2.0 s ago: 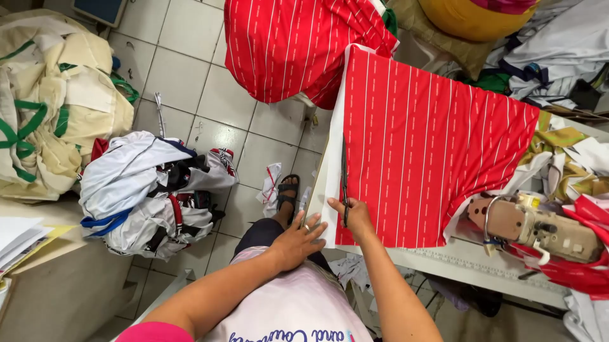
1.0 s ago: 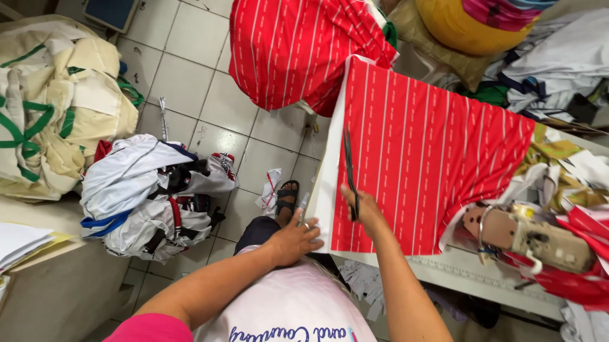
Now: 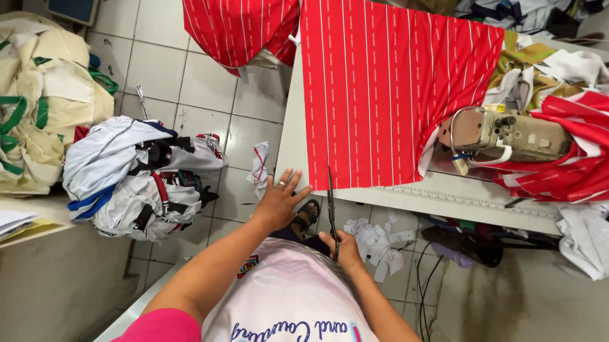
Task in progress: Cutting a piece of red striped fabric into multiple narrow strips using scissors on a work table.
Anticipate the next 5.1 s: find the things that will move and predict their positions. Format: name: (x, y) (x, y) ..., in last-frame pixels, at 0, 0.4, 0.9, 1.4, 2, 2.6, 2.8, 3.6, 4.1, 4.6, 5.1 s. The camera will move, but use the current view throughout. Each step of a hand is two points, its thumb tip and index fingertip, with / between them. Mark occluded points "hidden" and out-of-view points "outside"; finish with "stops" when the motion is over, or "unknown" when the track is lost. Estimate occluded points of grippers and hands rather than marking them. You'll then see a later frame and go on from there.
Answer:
black scissors: (332, 217) (333, 192) (332, 160) (331, 146) (331, 130) (327, 83) (326, 78) (377, 233) (353, 210) (351, 190) (351, 165)
left hand: (293, 216)/(310, 187) (295, 213)/(310, 188) (294, 208)/(310, 187) (302, 185)/(316, 161) (295, 184)/(311, 163) (294, 170)/(309, 165) (294, 168)/(308, 166) (318, 203)/(334, 186) (320, 216)/(336, 187) (320, 215)/(336, 187) (321, 206)/(335, 186)
right hand: (320, 234)/(329, 245) (319, 209)/(329, 222) (318, 175)/(328, 189) (314, 161)/(327, 176) (315, 143)/(326, 158) (311, 99)/(324, 113) (312, 90)/(323, 107) (377, 254)/(384, 264) (342, 227)/(347, 236) (336, 208)/(346, 220) (337, 182)/(349, 194)

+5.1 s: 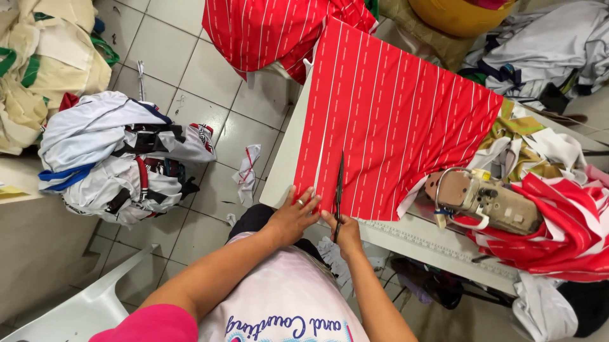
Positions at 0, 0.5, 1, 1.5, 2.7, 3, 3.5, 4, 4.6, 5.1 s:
black scissors: (339, 198) (343, 169) (349, 134) (353, 109) (346, 241) (350, 226) (358, 200) (364, 178) (369, 145) (373, 119)
left hand: (302, 231)/(319, 214) (300, 223)/(315, 213) (306, 211)/(313, 211) (306, 209)/(312, 211) (316, 240)/(335, 216) (316, 240)/(335, 216) (316, 236)/(334, 216) (319, 231)/(334, 216) (325, 214)/(336, 214) (327, 209)/(335, 211)
right hand: (322, 211)/(331, 225) (327, 181)/(333, 196) (334, 144)/(338, 162) (337, 118)/(343, 139) (331, 258)/(337, 270) (333, 239)/(338, 252) (341, 213)/(348, 227) (346, 192)/(354, 206) (354, 154)/(357, 171) (358, 130)/(363, 147)

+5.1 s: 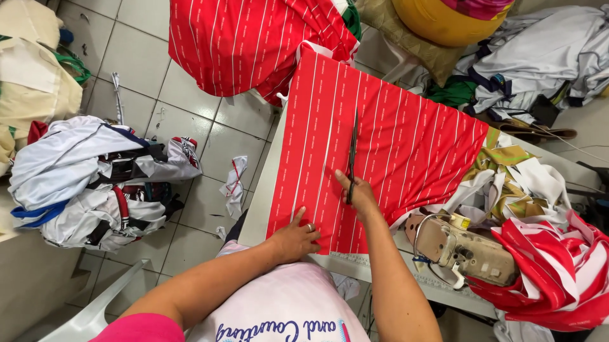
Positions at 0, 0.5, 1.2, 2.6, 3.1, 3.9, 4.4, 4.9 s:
black scissors: (352, 159) (360, 230) (345, 275) (361, 224) (368, 197) (375, 165) (368, 207) (382, 259)
left hand: (308, 247)/(317, 248) (308, 256)/(323, 247) (318, 284)/(337, 256) (318, 272)/(335, 255) (322, 257)/(332, 254) (321, 254)/(329, 255) (328, 226)/(325, 191) (329, 258)/(336, 245)
right hand: (336, 172)/(343, 187) (354, 250)/(358, 265) (332, 293)/(337, 302) (344, 238)/(352, 251) (351, 210)/(358, 224) (358, 177)/(367, 190) (372, 235)/(379, 227) (392, 293)/(392, 282)

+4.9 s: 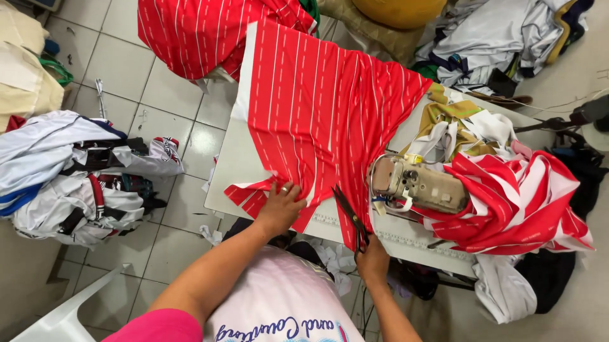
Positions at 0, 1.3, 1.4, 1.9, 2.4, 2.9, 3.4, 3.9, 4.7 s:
black scissors: (353, 219) (247, 214) (243, 206) (245, 196) (246, 172) (245, 151) (240, 128) (236, 118) (236, 103)
red striped fabric piece: (324, 123) (325, 140) (326, 138) (324, 140) (327, 142) (328, 136) (332, 138) (337, 134) (338, 133)
left hand: (297, 215)/(304, 202) (223, 189)/(228, 162) (224, 191)/(228, 162) (224, 195)/(229, 172) (224, 199)/(226, 178) (220, 198)/(226, 176) (225, 201)/(231, 179) (225, 200)/(234, 181) (224, 199)/(235, 182)
right hand: (365, 251)/(364, 241) (242, 230)/(248, 243) (234, 220)/(240, 232) (234, 205)/(239, 219) (233, 186)/(242, 200) (232, 164)/(242, 178) (228, 141)/(238, 155) (227, 129)/(234, 147) (227, 117)/(236, 131)

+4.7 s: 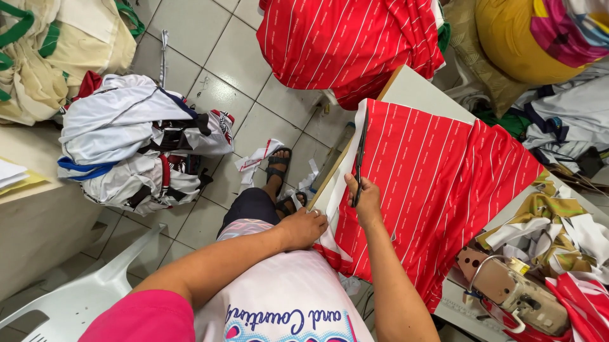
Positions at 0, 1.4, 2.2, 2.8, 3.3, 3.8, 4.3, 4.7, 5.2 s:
black scissors: (359, 161) (356, 275) (351, 252) (358, 234) (367, 206) (373, 184) (376, 168) (379, 153) (386, 244)
red striped fabric piece: (430, 195) (420, 208) (423, 208) (424, 203) (426, 202) (428, 199) (427, 194) (429, 192) (425, 202)
left hand: (311, 240)/(324, 224) (325, 253)/(336, 237) (332, 256)/(347, 234) (326, 254)/(341, 228) (326, 253)/(341, 228) (324, 249)/(340, 228) (321, 244)/(337, 226) (321, 243)/(338, 225) (347, 250)/(346, 225)
right hand: (346, 174)/(350, 190) (352, 295)/(357, 305) (340, 266)/(341, 281) (342, 246)/(347, 260) (348, 219)/(355, 234) (355, 195)/(360, 211) (359, 180)/(367, 196) (360, 166)/(370, 182) (381, 262)/(379, 275)

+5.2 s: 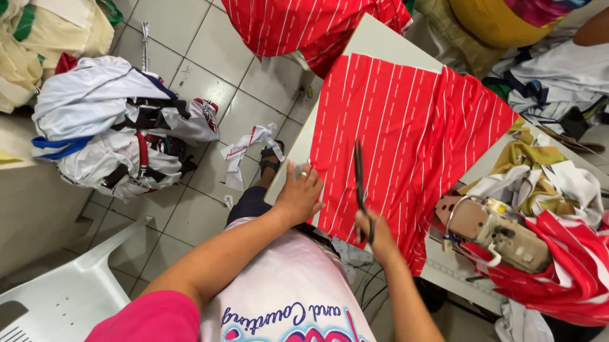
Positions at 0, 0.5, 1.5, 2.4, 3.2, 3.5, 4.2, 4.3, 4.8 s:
black scissors: (361, 195) (350, 232) (353, 180) (364, 136) (369, 107) (383, 105) (366, 218) (364, 208) (368, 190)
red striped fabric piece: (398, 147) (398, 158) (399, 150) (403, 147) (403, 144) (404, 151) (401, 159) (401, 162) (404, 156)
left hand: (323, 205)/(320, 180) (323, 214)/(328, 180) (323, 214)/(328, 180) (319, 213)/(328, 181) (316, 211)/(326, 181) (322, 211)/(327, 182) (343, 217)/(346, 182) stops
right hand: (356, 212)/(356, 228) (343, 249)/(346, 262) (338, 191)/(342, 206) (348, 147)/(353, 164) (352, 120)/(361, 139) (370, 111)/(372, 135) (356, 231)/(357, 244) (351, 223)/(354, 236) (353, 203)/(358, 218)

